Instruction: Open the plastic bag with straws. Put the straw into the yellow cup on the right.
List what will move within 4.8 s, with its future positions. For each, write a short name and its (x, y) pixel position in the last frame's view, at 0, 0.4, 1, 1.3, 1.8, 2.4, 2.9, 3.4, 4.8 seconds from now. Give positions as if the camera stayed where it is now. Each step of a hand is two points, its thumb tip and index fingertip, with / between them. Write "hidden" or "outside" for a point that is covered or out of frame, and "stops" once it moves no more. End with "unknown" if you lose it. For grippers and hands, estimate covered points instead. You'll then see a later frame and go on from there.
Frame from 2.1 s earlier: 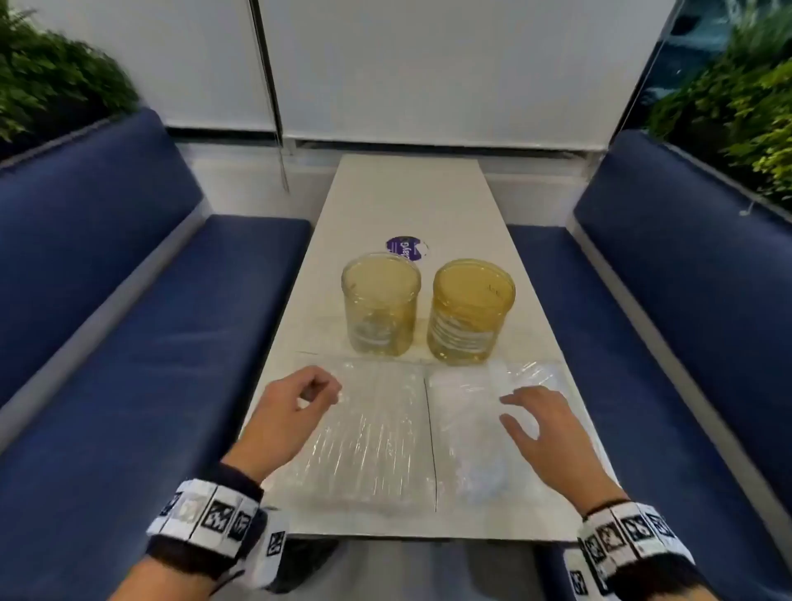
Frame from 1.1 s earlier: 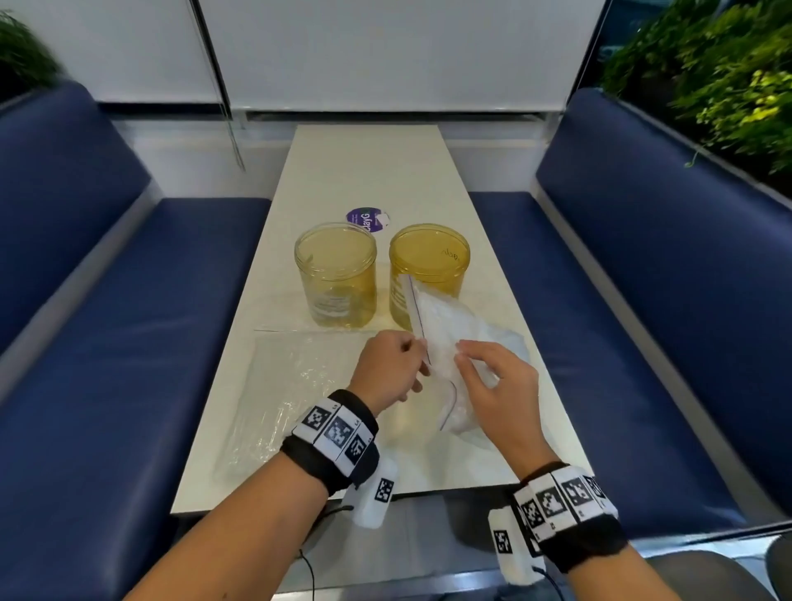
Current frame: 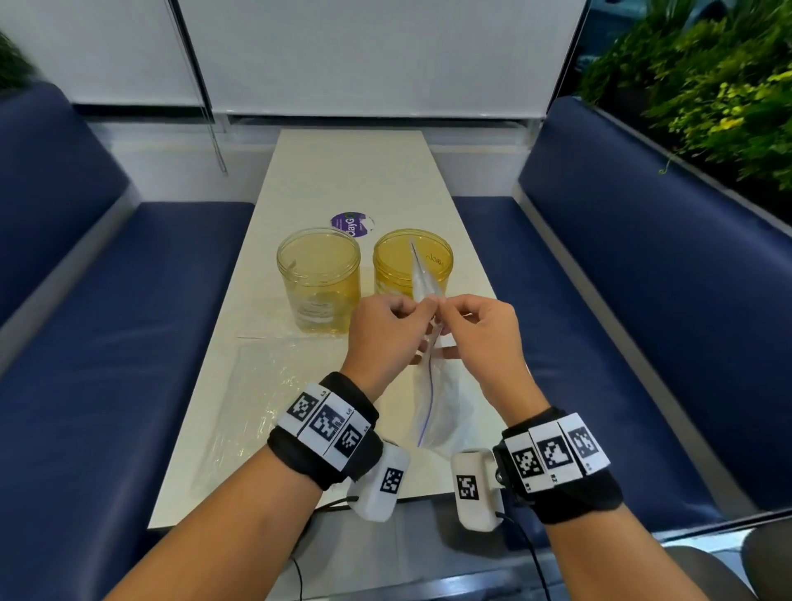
clear zip bag with purple seal: (436, 366) (434, 363) (420, 340) (414, 334) (415, 335) (406, 350) (389, 356) (397, 361) (378, 348)
bunch of wrapped white straws: hidden hidden hidden hidden hidden hidden (370, 278) (338, 250) (411, 236)
left hand: (436, 297)/(438, 323) (420, 298)/(411, 318) (377, 282)/(396, 299) (383, 313)/(385, 273) (345, 302)/(372, 277) (343, 317)/(378, 283) (395, 335)/(359, 289) (373, 276)/(379, 274) (301, 315)/(327, 287)
right hand: (443, 302)/(431, 314) (434, 293)/(430, 316) (464, 300)/(434, 289) (443, 294)/(456, 276) (486, 297)/(483, 278) (377, 342)/(378, 305) (362, 272)/(368, 265) (321, 251)/(332, 236) (397, 248)/(425, 242)

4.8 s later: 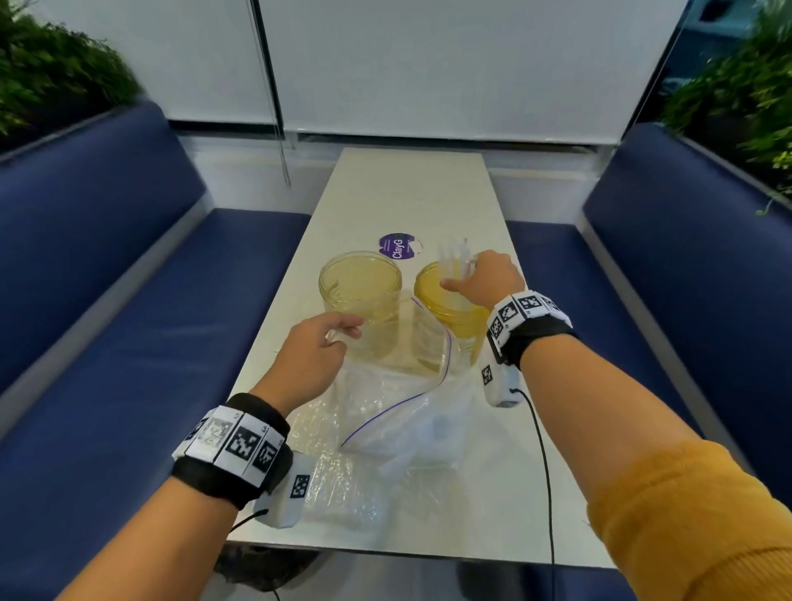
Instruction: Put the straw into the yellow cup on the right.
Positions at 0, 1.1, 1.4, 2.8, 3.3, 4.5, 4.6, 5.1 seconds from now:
clear zip bag with purple seal: (406, 390) (387, 409) (384, 407) (404, 403) (397, 394) (400, 402) (396, 407) (388, 406)
bunch of wrapped white straws: (455, 270) (431, 282) (431, 282) (431, 282) (431, 282) hidden hidden hidden
bunch of wrapped white straws: hidden hidden (379, 343) (491, 157) (463, 255) (432, 282) stops
left hand: (332, 344)/(362, 318) (337, 341)/(367, 318) (360, 314)/(372, 324) (364, 357)/(362, 338) (348, 346)/(361, 323) (351, 353)/(382, 321) (347, 355)/(379, 322) (353, 356)/(364, 321)
right hand: (440, 281)/(471, 276) (382, 400)/(372, 361) (370, 358)/(373, 326) (473, 125)/(480, 155) (432, 258)/(464, 280) (405, 391)/(378, 370) (401, 397)/(374, 369) (375, 357)/(376, 337)

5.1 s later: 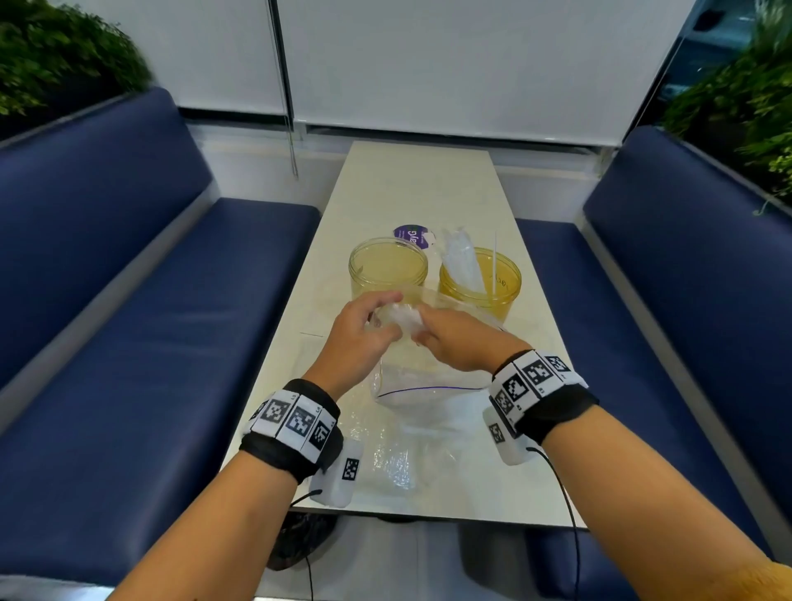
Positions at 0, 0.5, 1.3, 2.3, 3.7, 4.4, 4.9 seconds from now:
bunch of wrapped white straws: (406, 322) (395, 253) (543, 158) (481, 253) stops
bunch of wrapped white straws: hidden hidden hidden hidden (407, 292) (389, 249) (438, 234)
left hand: (399, 328)/(406, 298) (417, 299)/(420, 287) (384, 327)/(385, 307) (381, 326)/(407, 290) (424, 335)/(397, 288) (417, 305)/(411, 320) (426, 358)/(409, 305)
right hand: (412, 333)/(410, 316) (361, 268)/(384, 249) (517, 136)/(522, 156) (465, 204)/(479, 179) (402, 289)/(404, 282) (370, 255)/(386, 268) (424, 211)/(427, 231)

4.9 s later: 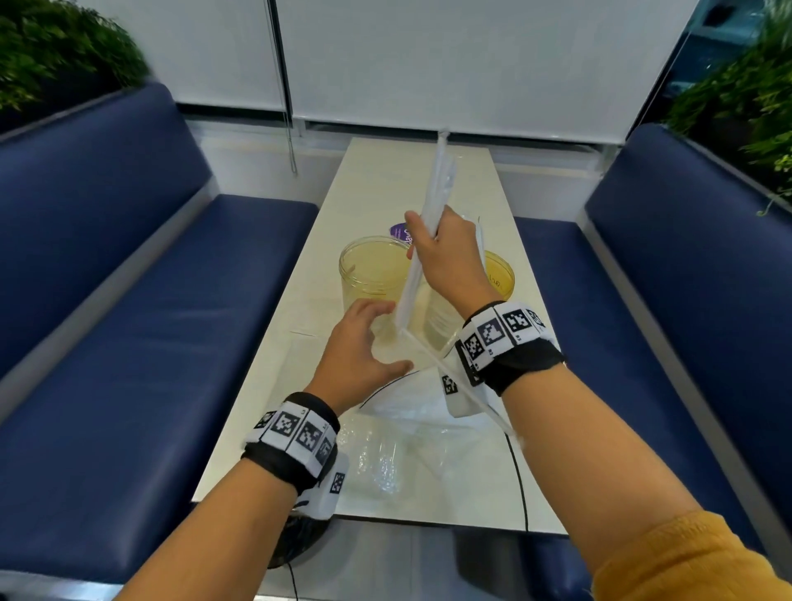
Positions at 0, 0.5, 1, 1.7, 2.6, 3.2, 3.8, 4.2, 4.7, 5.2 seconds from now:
clear zip bag with purple seal: (418, 384) (419, 376) (418, 374) (413, 369) (409, 355) (418, 353) (421, 365) stops
bunch of wrapped white straws: (426, 233) (405, 249) (389, 243) (497, 236) hidden hidden hidden hidden hidden hidden
bunch of wrapped white straws: hidden hidden hidden hidden hidden hidden hidden hidden (398, 312) (372, 244)
left hand: (412, 360)/(396, 306) (412, 308)/(393, 311) (417, 324)/(398, 312) (365, 314)/(375, 298) (370, 294)/(380, 281) (370, 299)/(383, 282) (377, 314)/(397, 285) (381, 333)/(395, 283) (379, 339)/(372, 302) (411, 303)/(400, 313)
right hand: (411, 210)/(414, 230) (385, 244)/(389, 271) (367, 229)/(376, 250) (483, 236)/(492, 255) (456, 218)/(458, 204) (468, 231)/(472, 235) (409, 335)/(396, 336) (401, 368)/(383, 348) (401, 324)/(401, 317) (354, 230)/(363, 220)

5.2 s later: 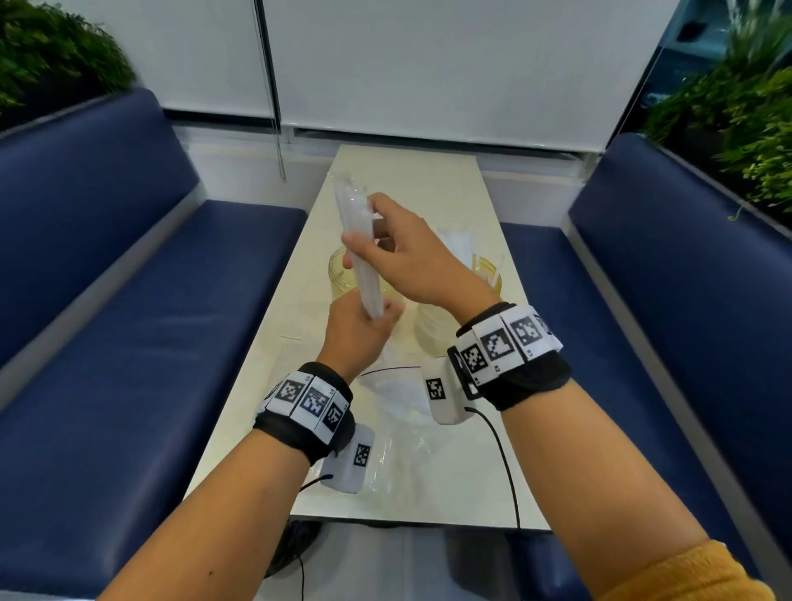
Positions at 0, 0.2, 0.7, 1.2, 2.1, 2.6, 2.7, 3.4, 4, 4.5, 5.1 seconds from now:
clear zip bag with purple seal: (408, 369) (415, 368) (422, 363) (420, 361) (438, 352) (428, 366) (430, 368) (422, 373) (427, 372) (426, 356) (424, 360)
bunch of wrapped white straws: (360, 248) (368, 246) (521, 126) (474, 237) hidden hidden hidden hidden hidden hidden hidden
bunch of wrapped white straws: hidden hidden hidden hidden hidden hidden hidden (398, 314) (365, 259) (525, 101) (475, 244)
left hand: (399, 305)/(388, 316) (392, 309)/(390, 314) (369, 338)/(375, 320) (368, 341)/(378, 305) (390, 336)/(412, 287) (395, 360)/(395, 295) (387, 366)/(396, 295) (398, 366)/(377, 294) (385, 309)/(390, 327) (386, 327)/(378, 315) (366, 315)/(377, 302)
right hand: (343, 234)/(351, 224) (342, 264)/(363, 268) (500, 104)/(507, 128) (457, 246)/(476, 247) (417, 269)/(431, 282) (416, 370)/(403, 336) (422, 370)/(391, 335) (399, 328)/(392, 313) (345, 270)/(365, 272) (511, 63)/(504, 93) (463, 239)/(478, 232)

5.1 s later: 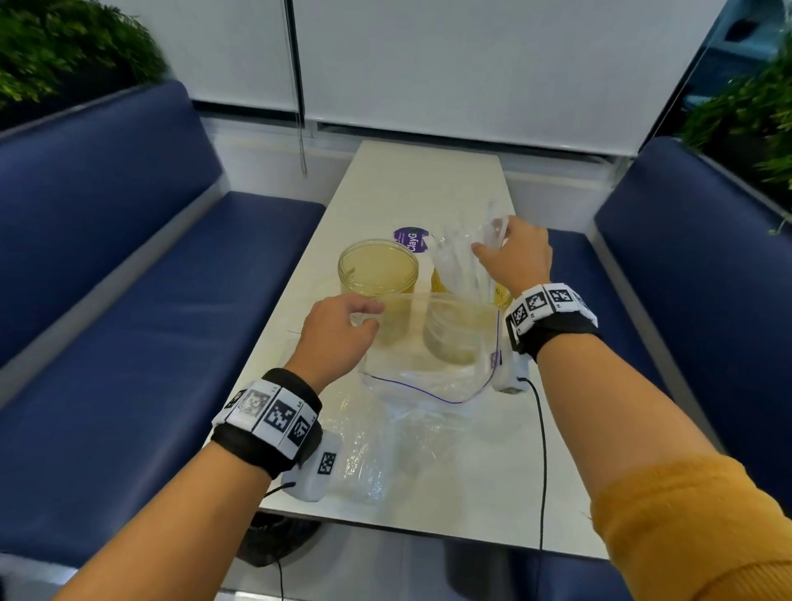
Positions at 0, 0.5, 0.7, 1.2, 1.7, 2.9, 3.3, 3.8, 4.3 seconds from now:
bunch of wrapped white straws: hidden hidden hidden hidden (406, 315) (371, 256) (571, 84) (506, 242) hidden
left hand: (370, 317)/(382, 303) (378, 340)/(399, 297) (383, 363)/(405, 299) (377, 360)/(399, 297) (410, 366)/(378, 299) (392, 311)/(390, 330) (399, 321)/(390, 313) (394, 316)/(394, 310) (393, 314)/(393, 309)
right hand: (476, 242)/(493, 236) (434, 220)/(441, 207) (407, 329)/(409, 335) (403, 381)/(383, 354) (395, 310)/(391, 311) (351, 258)/(371, 272) (592, 7)/(574, 54) (491, 235)/(493, 254) (455, 178)/(461, 161)

